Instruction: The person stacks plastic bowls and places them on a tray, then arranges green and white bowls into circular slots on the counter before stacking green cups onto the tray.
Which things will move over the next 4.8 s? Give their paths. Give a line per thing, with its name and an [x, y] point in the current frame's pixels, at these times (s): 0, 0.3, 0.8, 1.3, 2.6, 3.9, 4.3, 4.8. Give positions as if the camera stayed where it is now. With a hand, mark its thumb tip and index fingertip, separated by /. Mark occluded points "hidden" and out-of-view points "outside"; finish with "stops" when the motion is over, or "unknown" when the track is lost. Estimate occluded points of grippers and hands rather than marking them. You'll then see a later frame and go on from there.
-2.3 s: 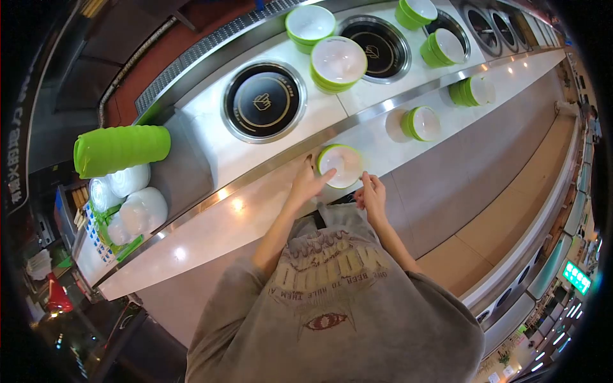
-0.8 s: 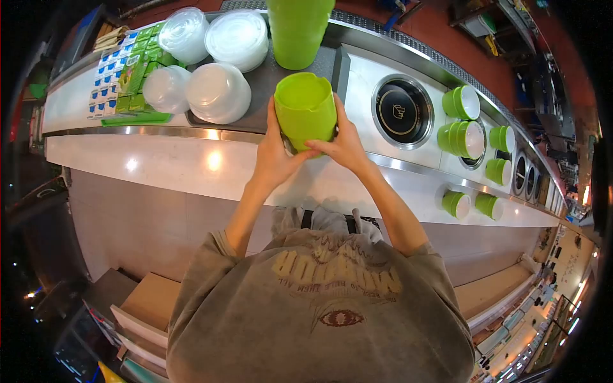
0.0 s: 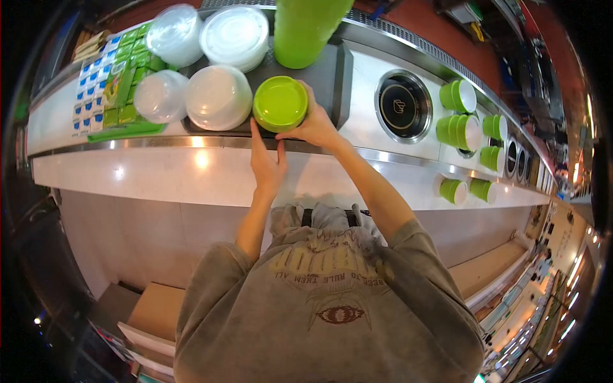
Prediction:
stack of green bowls: [459, 131] [459, 131] [459, 131] [459, 131] [447, 181] [282, 90] [277, 91] [263, 89]
left hand: [281, 142]/[252, 120] [276, 152]/[255, 131] [281, 167]/[271, 147] [464, 135]/[455, 123] [445, 223]/[461, 173] [277, 132]/[233, 89] [280, 136]/[240, 104] [299, 177]/[303, 165]
right hand: [278, 137]/[296, 80] [269, 136]/[296, 81] [363, 176]/[360, 167] [449, 179]/[443, 175] [456, 187]/[426, 166] [278, 132]/[300, 58] [280, 134]/[306, 59] [402, 176]/[399, 170]

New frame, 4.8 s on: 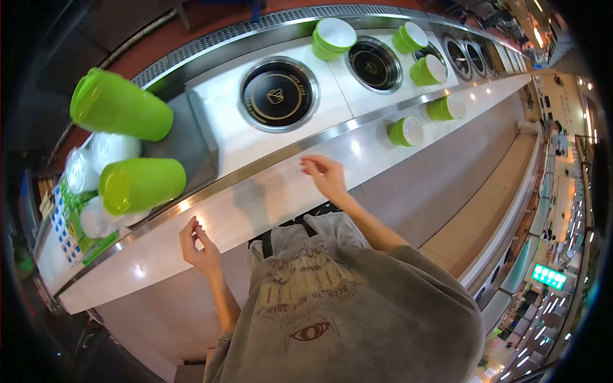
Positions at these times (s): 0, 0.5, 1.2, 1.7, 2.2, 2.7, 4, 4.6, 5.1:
stack of green bowls: [405, 132] [405, 132] [375, 150] [259, 181] [89, 195] [106, 189] [99, 194] stops
stack of green bowls: [333, 38] [333, 38] [333, 38] [333, 38] [333, 38] [333, 38] [333, 38] [345, 84] [283, 134]
left hand: [194, 228]/[190, 217] [376, 156]/[377, 149] [385, 148]/[360, 137] [276, 210]/[212, 172] [121, 224]/[60, 211] [132, 214]/[85, 196] [336, 42]/[314, 53] [331, 93]/[318, 77] [268, 166]/[261, 120]
right hand: [306, 164]/[302, 158] [416, 139]/[408, 148] [378, 165]/[370, 156] [290, 201]/[266, 134] [115, 233]/[78, 156] [132, 213]/[102, 149] [400, 134]/[395, 133] [388, 108]/[375, 105] [292, 135]/[282, 107]

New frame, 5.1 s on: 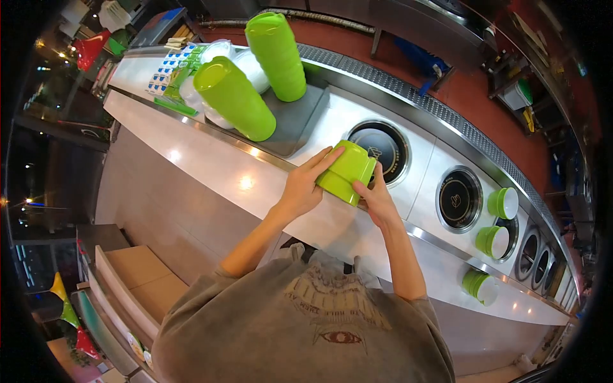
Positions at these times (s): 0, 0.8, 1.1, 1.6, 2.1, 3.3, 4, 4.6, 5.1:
stack of green bowls: [346, 172] [289, 106] stops
stack of green bowls: [492, 240] [492, 240] [492, 240] [492, 240] [492, 240] [492, 240] [492, 240] [483, 246] [347, 191]
left hand: [317, 180]/[341, 148] [280, 149]/[268, 118] [280, 154]/[272, 127] [284, 154]/[275, 127] [279, 159]/[277, 133] [276, 176]/[283, 153] [388, 265]/[399, 259] [383, 258]/[389, 253] [344, 204]/[336, 176]
right hand: [351, 180]/[366, 159] [281, 127]/[304, 97] [281, 130]/[300, 104] [282, 129]/[299, 105] [285, 128]/[307, 99] [331, 143]/[341, 130] [489, 265]/[482, 262] [474, 255]/[475, 247] [351, 224]/[377, 192]

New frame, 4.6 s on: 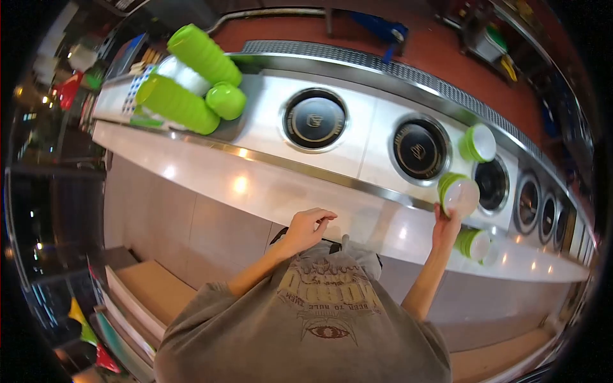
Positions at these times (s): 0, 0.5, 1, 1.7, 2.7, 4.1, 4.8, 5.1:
stack of green bowls: [458, 194] [268, 156] [214, 127] [212, 87] stops
stack of green bowls: [473, 244] [473, 244] [473, 244] [473, 244] [473, 244] [475, 244] [399, 235] [320, 213]
left hand: [327, 219]/[334, 213] [256, 164]/[259, 144] [206, 148]/[201, 112] [225, 112]/[198, 93] [230, 135]/[225, 120] [377, 258]/[385, 251] [382, 237]/[370, 223] [319, 227]/[304, 197]
right hand: [450, 208]/[452, 199] [283, 187]/[300, 150] [225, 131]/[251, 121] [207, 107]/[219, 68] [214, 110]/[229, 75] [465, 248]/[463, 242] [378, 254]/[401, 227] [333, 242]/[348, 212]

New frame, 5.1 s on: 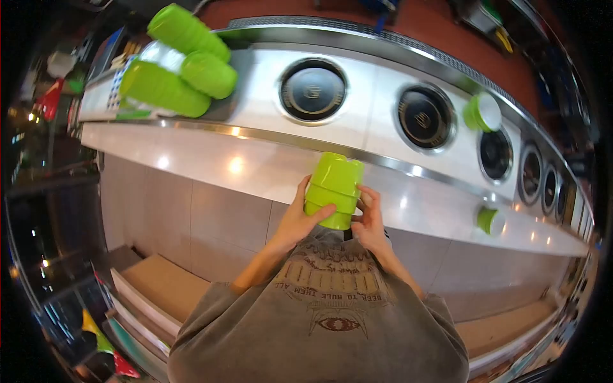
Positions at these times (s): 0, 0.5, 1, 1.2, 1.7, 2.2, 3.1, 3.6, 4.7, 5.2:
stack of green bowls: [334, 190] [209, 113] [176, 51] [183, 47] [169, 51] [175, 55] [181, 57] stops
stack of green bowls: [491, 221] [491, 221] [491, 221] [491, 221] [491, 221] [491, 221] [488, 220] [487, 220] [273, 135] [141, 49]
left hand: [331, 204]/[310, 174] [233, 154]/[216, 105] [203, 82]/[174, 48] [209, 78]/[177, 52] [199, 74]/[167, 71] [197, 85]/[179, 79] [332, 168]/[338, 160] [405, 219]/[410, 214] [269, 175]/[241, 107] [146, 90]/[114, 37]
right hand: [346, 219]/[359, 186] [264, 145]/[282, 94] [213, 74]/[234, 33] [216, 70]/[230, 33] [189, 72]/[189, 27] [188, 78]/[188, 32] [455, 225]/[455, 220] [490, 225]/[483, 220] [293, 152]/[316, 96] [139, 59]/[171, 8]

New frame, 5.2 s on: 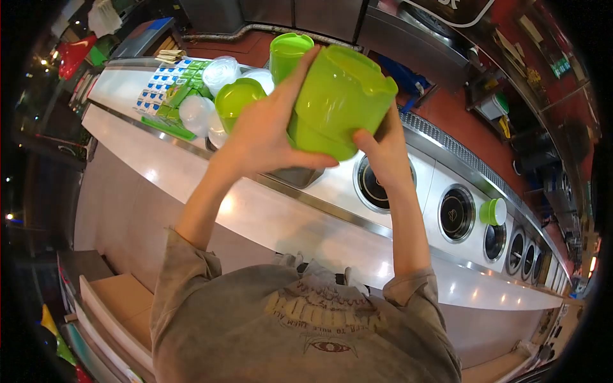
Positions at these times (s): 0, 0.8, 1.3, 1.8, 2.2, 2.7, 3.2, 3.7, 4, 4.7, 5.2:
stack of green bowls: [341, 102] [298, 84] stops
stack of green bowls: [493, 212] [493, 212] [493, 212] [493, 212] [494, 211] [461, 268] [409, 278] [327, 238] [225, 155] [227, 93] [230, 93]
green plastic bowl: hidden hidden hidden hidden hidden hidden hidden hidden [368, 61] [287, 43] [285, 41]
left hand: [334, 162]/[312, 50] [289, 122]/[278, 67] [338, 187]/[340, 177] [482, 241]/[484, 235] [489, 211]/[481, 208] [448, 265]/[450, 250] [403, 291]/[392, 253] [306, 279]/[312, 202] [240, 209]/[227, 127] [245, 118]/[215, 78] [247, 121]/[220, 77]
right hand: [351, 123]/[381, 75] [287, 120]/[326, 66] [415, 212]/[424, 204] [432, 279]/[430, 275] [440, 297]/[438, 294] [470, 270]/[451, 261] [414, 275]/[396, 262] [334, 266]/[358, 214] [362, 86]/[401, 45] [275, 62]/[298, 23] [279, 44]/[317, 14]

